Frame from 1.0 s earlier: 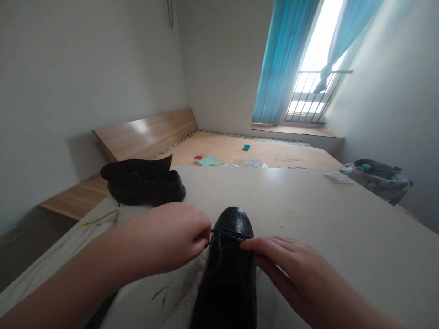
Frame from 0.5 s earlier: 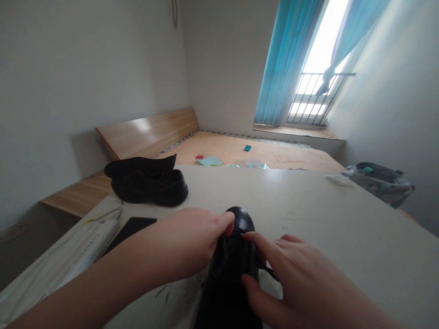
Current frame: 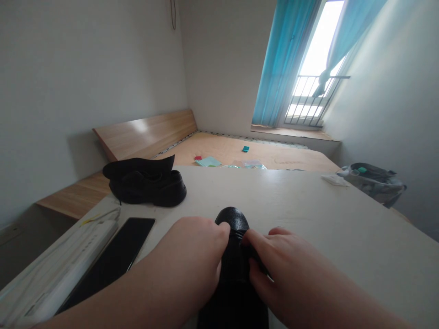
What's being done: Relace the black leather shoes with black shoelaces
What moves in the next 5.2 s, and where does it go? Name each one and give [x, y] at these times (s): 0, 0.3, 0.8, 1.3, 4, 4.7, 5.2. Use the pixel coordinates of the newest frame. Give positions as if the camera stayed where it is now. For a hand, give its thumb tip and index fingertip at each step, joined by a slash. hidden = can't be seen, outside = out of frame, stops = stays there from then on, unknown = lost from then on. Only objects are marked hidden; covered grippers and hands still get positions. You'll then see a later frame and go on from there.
black leather shoe: [233, 272] [234, 275] [237, 281] [237, 281] hidden [238, 275] [242, 290]
black shoelace: [237, 236] [238, 237] [238, 240] hidden [228, 175] [236, 232] [228, 245]
left hand: [215, 246]/[221, 255] [212, 250]/[220, 250] [223, 236]/[227, 245] [247, 161]/[233, 165] unknown
right hand: [261, 263]/[250, 269] [260, 260]/[251, 265] [260, 251]/[249, 263] unknown

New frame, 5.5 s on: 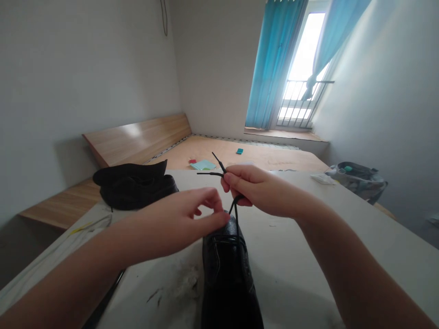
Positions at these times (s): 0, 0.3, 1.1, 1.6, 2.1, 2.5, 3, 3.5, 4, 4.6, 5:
black shoelace: [235, 205] [236, 205] [234, 220] [229, 237] [230, 241] [230, 241] [231, 243] [231, 245] [232, 251] [248, 248] [237, 232]
left hand: [230, 221]/[224, 220] [228, 221]/[231, 219] [210, 167]/[206, 190] [188, 158]/[171, 185] [192, 246]/[177, 264] [204, 251]/[194, 269] [214, 248]/[214, 257] [227, 265]/[220, 272] [210, 263]/[210, 278] [243, 215]/[230, 221] [232, 211]/[234, 210]
right hand: [223, 178]/[228, 194] [227, 176]/[228, 189] [245, 154]/[247, 164] [246, 205]/[248, 219] [258, 260]/[268, 272] [258, 265]/[265, 279] [258, 267]/[236, 254] [253, 282]/[233, 252] [258, 267]/[241, 266] [262, 229]/[264, 238] [239, 195]/[229, 211]

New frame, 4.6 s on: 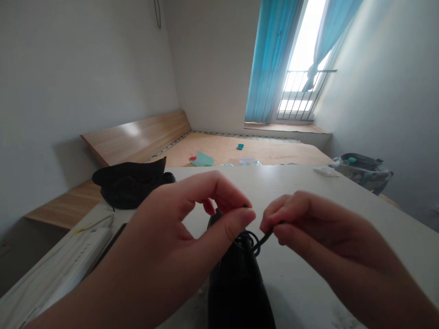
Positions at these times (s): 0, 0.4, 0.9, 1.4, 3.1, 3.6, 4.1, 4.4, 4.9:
black shoelace: [254, 245] [242, 228] [242, 225] [224, 236] [243, 199] [255, 214] hidden [248, 207] [247, 198]
left hand: [247, 210]/[233, 217] [234, 206]/[237, 205] [245, 203]/[241, 203] [238, 197]/[234, 207] [232, 240]/[231, 246] [234, 294]/[240, 227] [235, 301]/[242, 235] [243, 297]/[240, 231] [256, 228]/[246, 233]
right hand: [268, 224]/[270, 233] [242, 186]/[232, 205] [237, 193]/[211, 170] [227, 210]/[246, 261] [235, 188]/[250, 233] unknown

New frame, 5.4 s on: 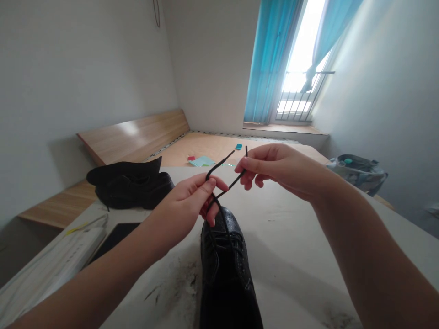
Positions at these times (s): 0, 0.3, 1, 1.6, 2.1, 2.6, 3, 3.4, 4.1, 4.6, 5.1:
black shoelace: [219, 197] [222, 206] [218, 232] [226, 225] [224, 243] [226, 242] [227, 243] [225, 248] [232, 236] [231, 241] [230, 242]
left hand: [220, 180]/[227, 192] [228, 196]/[230, 200] [220, 211]/[235, 218] [221, 202]/[223, 202] [197, 248]/[203, 219] [211, 250]/[207, 260] [212, 253]/[213, 267] [202, 259]/[198, 277] [228, 240]/[233, 246] [229, 243]/[224, 251] [225, 236]/[228, 234]
right hand: [236, 164]/[237, 180] [235, 233]/[221, 243] [220, 221]/[218, 236] [228, 209]/[238, 220] [257, 238]/[241, 217] [244, 256]/[244, 249] [241, 246]/[248, 261] [247, 261]/[259, 277] [237, 245]/[233, 248] [237, 249]/[236, 256] [233, 250]/[230, 244]

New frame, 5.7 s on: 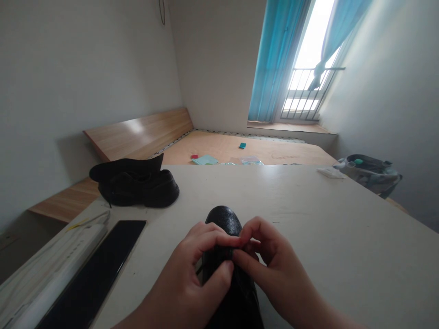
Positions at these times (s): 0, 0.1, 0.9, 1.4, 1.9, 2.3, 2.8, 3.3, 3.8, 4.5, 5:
black shoelace: [230, 252] [232, 251] [236, 249] [239, 253] [242, 249] [244, 250] [244, 254] [239, 256] [234, 251] [234, 251] [234, 255]
left hand: [231, 252]/[243, 246] [234, 255]/[244, 250] [232, 239]/[242, 241] [236, 249]/[242, 267] [227, 251]/[243, 261] [228, 259]/[251, 264] [230, 255]/[253, 248] [224, 254]/[233, 262] [221, 260]/[229, 264] [223, 256]/[229, 259] [221, 266]/[232, 265]
right hand: [234, 251]/[242, 249] [234, 249]/[243, 246] [237, 251]/[240, 257] [231, 247]/[235, 254] [232, 252]/[232, 256] [230, 257]/[230, 259] [235, 258]/[236, 257] [241, 243]/[234, 258] [232, 254]/[234, 257] [230, 255]/[234, 257] [233, 249]/[231, 259]

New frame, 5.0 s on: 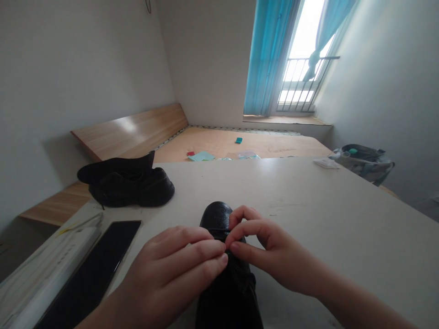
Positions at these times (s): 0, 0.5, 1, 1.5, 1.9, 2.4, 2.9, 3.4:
left hand: [215, 264]/[226, 263] [208, 261]/[217, 256] [205, 248]/[209, 256] [203, 251]/[211, 257] [206, 249]/[206, 261] [199, 247]/[208, 258] [204, 258]/[214, 262] [207, 259]/[214, 266]
right hand: [227, 246]/[226, 256] [236, 251]/[233, 257] [241, 238]/[238, 245] [228, 240]/[229, 246] [234, 235]/[233, 240] [240, 234]/[235, 239] [228, 239]/[246, 257] [232, 235]/[242, 258]

